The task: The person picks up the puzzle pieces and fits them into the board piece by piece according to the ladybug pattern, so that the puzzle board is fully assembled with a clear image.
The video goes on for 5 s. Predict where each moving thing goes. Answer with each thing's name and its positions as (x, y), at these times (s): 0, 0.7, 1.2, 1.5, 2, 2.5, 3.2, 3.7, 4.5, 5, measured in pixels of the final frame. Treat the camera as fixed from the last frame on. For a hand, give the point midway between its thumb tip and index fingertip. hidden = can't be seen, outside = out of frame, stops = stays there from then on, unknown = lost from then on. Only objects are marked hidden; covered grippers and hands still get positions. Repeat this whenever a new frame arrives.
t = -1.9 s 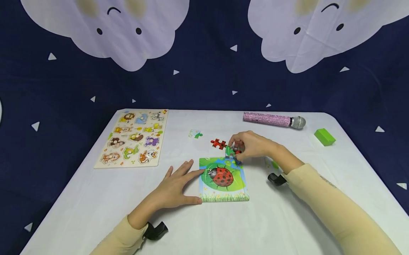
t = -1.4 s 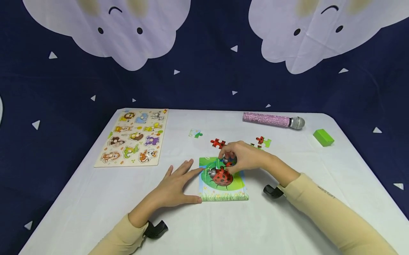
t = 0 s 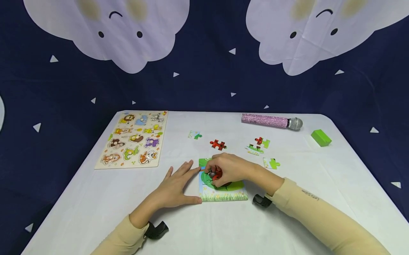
right hand: (211, 180) (210, 180) (210, 180) (210, 180) (209, 180) (212, 164) (221, 144) stops

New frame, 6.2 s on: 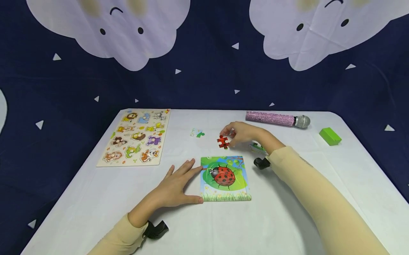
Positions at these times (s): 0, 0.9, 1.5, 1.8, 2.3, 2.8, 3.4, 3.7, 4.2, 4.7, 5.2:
red black-spotted puzzle piece: (224, 142) (224, 142) (225, 144) (228, 148) (229, 155) (230, 163) (226, 173) (225, 175) stops
right hand: (226, 142) (225, 145) (229, 146) (232, 150) (233, 157) (234, 165) (229, 175) (229, 177) stops

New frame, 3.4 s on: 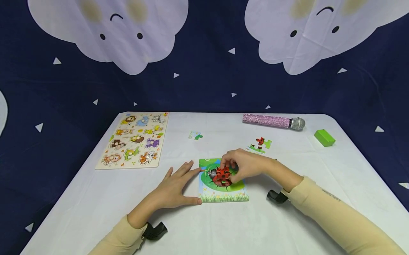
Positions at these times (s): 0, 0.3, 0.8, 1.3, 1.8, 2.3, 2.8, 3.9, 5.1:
right hand: (227, 176) (227, 178) (226, 180) (225, 181) (226, 181) (226, 181) (226, 181) (242, 155) (266, 144)

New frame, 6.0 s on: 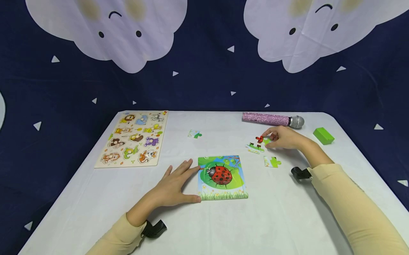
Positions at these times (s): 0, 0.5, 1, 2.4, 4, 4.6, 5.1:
red and lime-green puzzle piece: (263, 140) (262, 141) (261, 142) (250, 148) (234, 173) stops
right hand: (265, 143) (266, 143) (265, 144) (254, 151) (238, 174) (236, 177) (236, 178)

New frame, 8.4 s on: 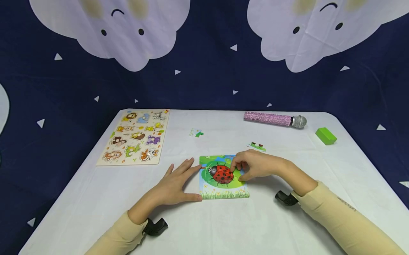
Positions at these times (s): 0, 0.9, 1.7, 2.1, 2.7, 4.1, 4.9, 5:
right hand: (237, 177) (228, 163) (218, 140) (212, 134) (204, 130) (198, 134) (201, 137) (201, 137)

